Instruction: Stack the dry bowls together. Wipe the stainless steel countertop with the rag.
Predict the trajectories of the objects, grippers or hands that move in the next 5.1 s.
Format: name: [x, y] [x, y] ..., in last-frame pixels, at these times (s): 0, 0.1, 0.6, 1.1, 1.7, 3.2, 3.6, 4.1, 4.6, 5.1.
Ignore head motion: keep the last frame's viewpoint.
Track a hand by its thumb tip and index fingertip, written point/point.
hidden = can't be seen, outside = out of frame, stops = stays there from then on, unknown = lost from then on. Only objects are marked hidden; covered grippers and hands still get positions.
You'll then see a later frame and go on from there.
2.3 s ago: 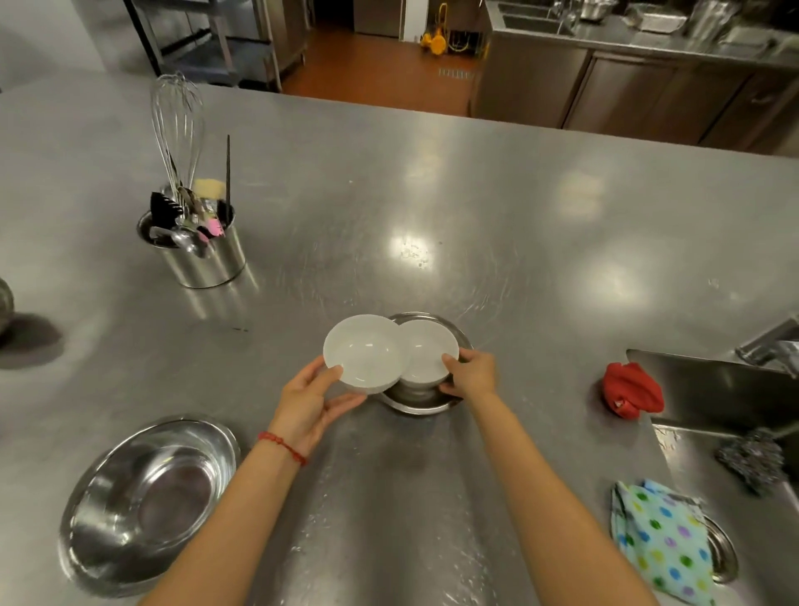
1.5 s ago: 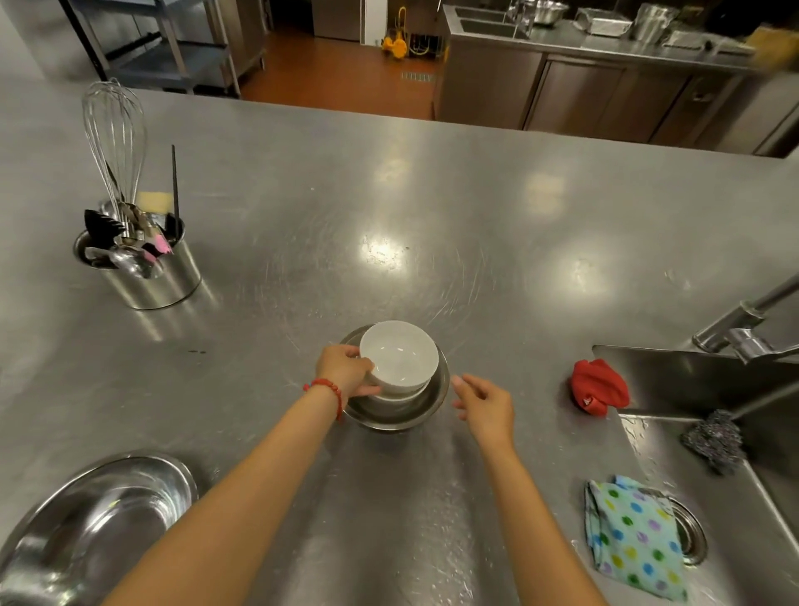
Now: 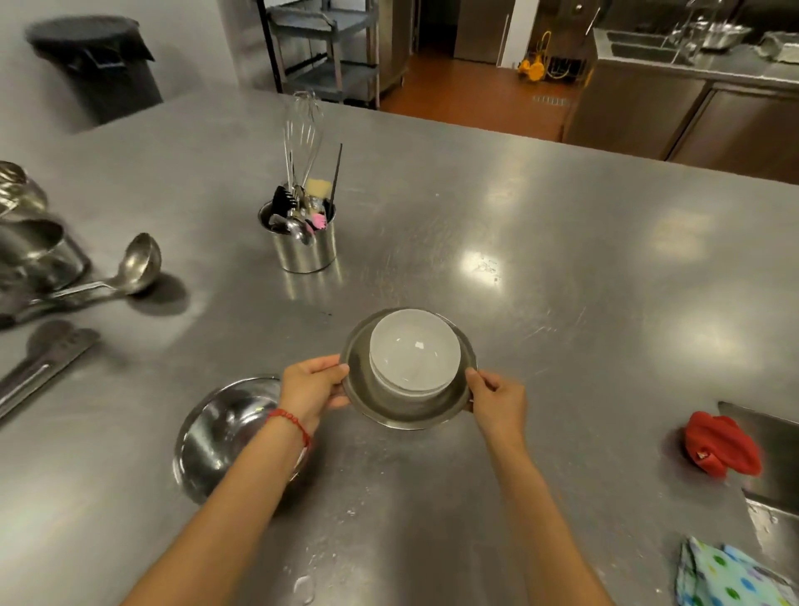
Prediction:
white ceramic bowl: [415, 351] [382, 356] [260, 403] [258, 418] [248, 412] [219, 334] stops
white ceramic bowl: [411, 395] [379, 403] [253, 453] [249, 466] [241, 458] [225, 363] stops
shallow steel bowl: [408, 400] [377, 408] [252, 456] [249, 470] [239, 463] [224, 371] stops
polka-dot rag: [730, 578] [730, 578] [730, 578] [730, 578] [730, 578] [730, 578] [730, 578] outside outside outside
left hand: [347, 369]/[351, 359] [311, 377]/[316, 366] [180, 433]/[188, 422] [182, 442]/[184, 426] [178, 433]/[184, 425] [406, 465]/[405, 451] [602, 570]/[573, 544] [652, 572]/[596, 560] [529, 571]/[491, 561] [426, 597]/[430, 543]
right hand: [469, 372]/[461, 387] [437, 374]/[430, 395] [319, 414]/[316, 440] [307, 429]/[305, 455] [303, 420]/[294, 440] [504, 514]/[515, 498] outside [750, 598]/outside [603, 605]/[617, 599] outside/[502, 579]

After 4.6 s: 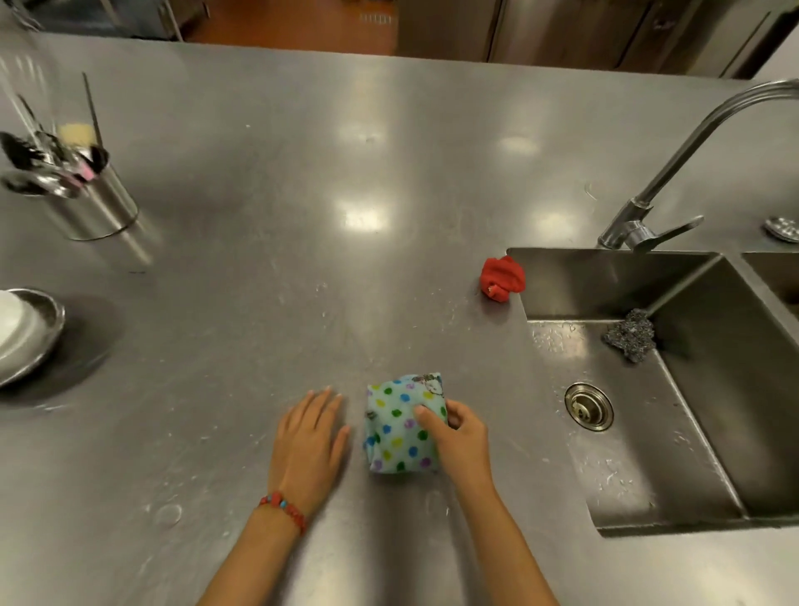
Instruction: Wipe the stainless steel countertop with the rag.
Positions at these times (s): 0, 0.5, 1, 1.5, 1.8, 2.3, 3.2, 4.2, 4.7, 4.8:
polka-dot rag: [404, 424] [377, 453] [411, 450] [436, 431] [448, 353] [427, 336] [393, 267] [311, 278] [278, 292] [272, 280]
left hand: [348, 407]/[337, 420] [287, 469]/[287, 430] [332, 444]/[331, 408] [355, 431]/[353, 396] [360, 405]/[356, 374] [365, 379]/[353, 391] [330, 372]/[322, 387] [277, 387]/[271, 398] [230, 399]/[219, 406] [220, 411]/[206, 416]
right hand: [415, 410]/[425, 402] [334, 468]/[350, 430] [381, 466]/[384, 437] [406, 449]/[405, 421] [423, 363]/[422, 343] [404, 350]/[400, 331] [372, 276]/[368, 262] [295, 294]/[283, 281] [263, 312]/[248, 301] [253, 294]/[243, 281]

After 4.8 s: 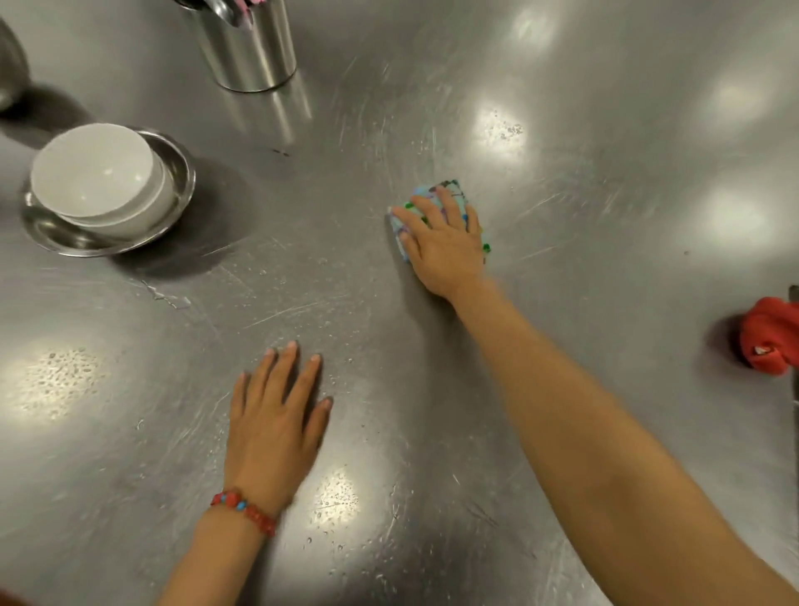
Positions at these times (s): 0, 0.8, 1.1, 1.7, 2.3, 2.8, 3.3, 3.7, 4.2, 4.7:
polka-dot rag: [436, 220] [329, 302] [322, 222] [222, 267] [240, 213] [255, 238] [171, 322] [118, 352] [95, 342] [51, 359]
left hand: [338, 390]/[314, 373] [225, 389]/[221, 378] [189, 391]/[192, 382] [162, 379]/[174, 378] [155, 369]/[164, 366] [150, 366]/[163, 369] [79, 404]/[97, 387] [13, 445]/[56, 430] outside/[4, 415] outside
right hand: [406, 232]/[397, 208] [309, 340]/[287, 319] [290, 241]/[281, 216] [199, 304]/[184, 282] [213, 239]/[205, 225] [235, 269]/[224, 251] [145, 370]/[134, 347] [84, 398]/[77, 369] [57, 382]/[50, 354] [2, 387]/[18, 352]

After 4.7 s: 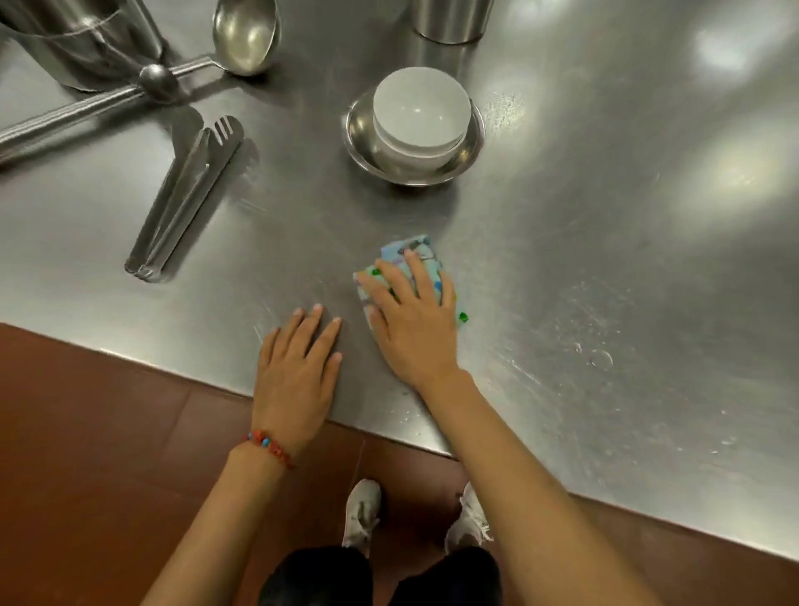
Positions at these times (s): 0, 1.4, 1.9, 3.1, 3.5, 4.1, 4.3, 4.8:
polka-dot rag: [406, 276] [659, 410] [639, 333] [610, 211] [571, 227] [686, 295] [648, 350] [731, 416]
left hand: [337, 351]/[332, 332] [495, 415]/[482, 381] [482, 413]/[480, 377] [543, 301]/[515, 290] [547, 299]/[517, 291] [546, 324]/[544, 295] [597, 344]/[582, 331] [624, 377]/[605, 355]
right hand: [375, 302]/[367, 275] [619, 402]/[628, 371] [590, 325]/[597, 296] [582, 228]/[568, 207] [548, 250]/[529, 233] [651, 296]/[647, 272] [610, 358]/[607, 329] [680, 418]/[686, 383]

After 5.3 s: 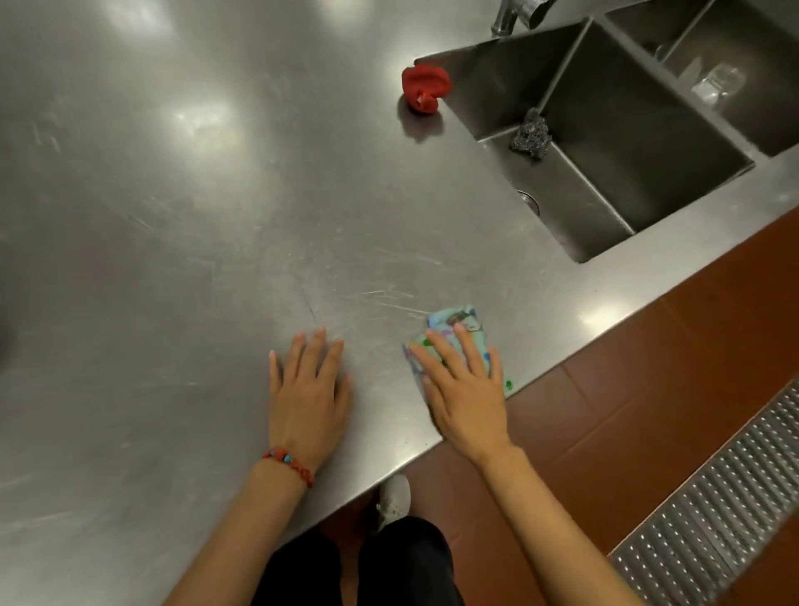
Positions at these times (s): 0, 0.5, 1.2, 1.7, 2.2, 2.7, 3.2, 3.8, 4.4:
polka-dot rag: [452, 344] [503, 304] [385, 269] [326, 240] [274, 222] [325, 197] [409, 193] [506, 240] [495, 233]
left hand: [344, 383]/[335, 352] [372, 361]/[354, 344] [319, 325]/[303, 304] [306, 300]/[297, 314] [275, 283]/[250, 285] [301, 255]/[282, 266] [381, 243]/[364, 254] [389, 245]/[364, 242] [415, 277]/[396, 265]
right hand: [426, 370]/[416, 340] [476, 323]/[465, 299] [372, 295]/[352, 279] [308, 261]/[290, 249] [265, 236]/[242, 229] [324, 209]/[301, 203] [411, 200]/[391, 194] [502, 249]/[481, 237] [516, 204]/[515, 181]

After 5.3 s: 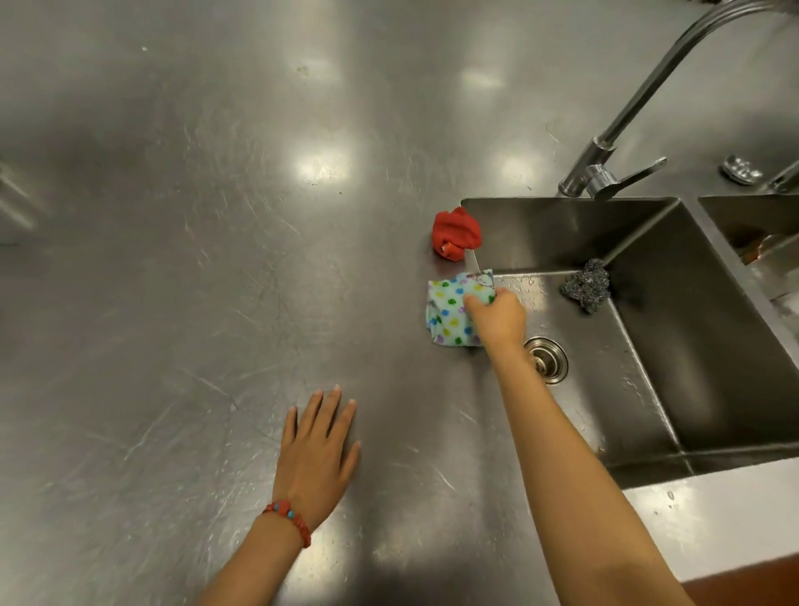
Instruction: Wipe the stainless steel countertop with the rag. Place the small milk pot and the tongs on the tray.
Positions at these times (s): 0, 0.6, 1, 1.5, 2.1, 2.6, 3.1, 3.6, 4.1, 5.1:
left hand: [357, 431]/[343, 431] [115, 533]/[130, 498] outside outside outside outside outside outside outside unknown
right hand: [468, 296]/[484, 301] [213, 467]/[226, 423] outside outside outside outside outside outside outside unknown

